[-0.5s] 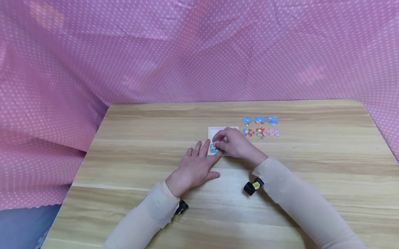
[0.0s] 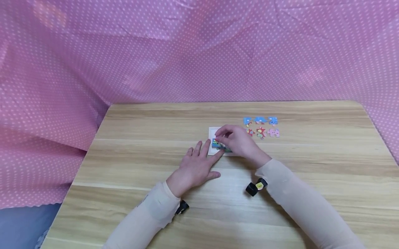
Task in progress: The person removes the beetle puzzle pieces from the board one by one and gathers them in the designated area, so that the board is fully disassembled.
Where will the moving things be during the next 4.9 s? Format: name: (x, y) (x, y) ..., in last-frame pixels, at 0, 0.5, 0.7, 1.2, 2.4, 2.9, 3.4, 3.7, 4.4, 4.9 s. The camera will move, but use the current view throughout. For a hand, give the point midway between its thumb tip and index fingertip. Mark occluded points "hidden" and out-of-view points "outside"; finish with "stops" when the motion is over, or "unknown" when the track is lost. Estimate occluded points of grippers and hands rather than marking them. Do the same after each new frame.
pink and blue-green corner puzzle piece: (216, 144) (225, 141) (230, 141) (241, 144) (248, 145) (248, 145) (248, 145) (248, 145) hidden hidden
right hand: (213, 139) (224, 135) (228, 136) (240, 138) (247, 145) (247, 145) (247, 145) (247, 146) (240, 142) (222, 144)

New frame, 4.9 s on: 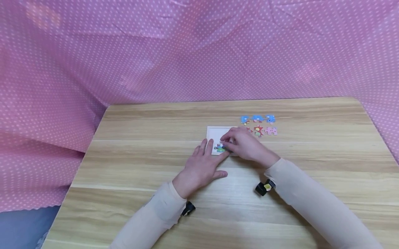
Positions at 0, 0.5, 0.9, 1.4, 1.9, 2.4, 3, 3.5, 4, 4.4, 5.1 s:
green and purple edge puzzle piece: (221, 147) (220, 147) (220, 148) (220, 148) (228, 143) (246, 143) (258, 144) stops
right hand: (219, 143) (216, 146) (216, 146) (215, 144) (224, 138) (242, 139) (255, 141) (257, 140) (259, 144) stops

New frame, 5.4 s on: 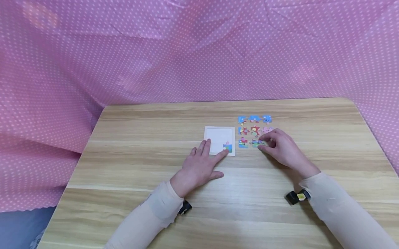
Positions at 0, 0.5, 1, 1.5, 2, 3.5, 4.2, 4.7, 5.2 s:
blue corner puzzle piece with pink tab: (228, 147) (228, 147) (228, 147) (228, 147) (228, 147) (230, 144) (242, 141) (256, 141) (268, 143)
right hand: (256, 144) (256, 144) (244, 144) (228, 143) (226, 144) (227, 139) (239, 136) (254, 136) (266, 138)

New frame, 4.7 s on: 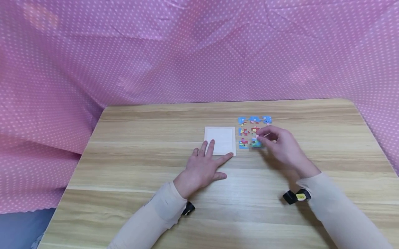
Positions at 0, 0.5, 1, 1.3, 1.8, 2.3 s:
blue corner puzzle piece with pink tab: (256, 142) (268, 144) stops
right hand: (254, 137) (266, 139) (268, 138) (269, 140) (268, 144) (268, 144)

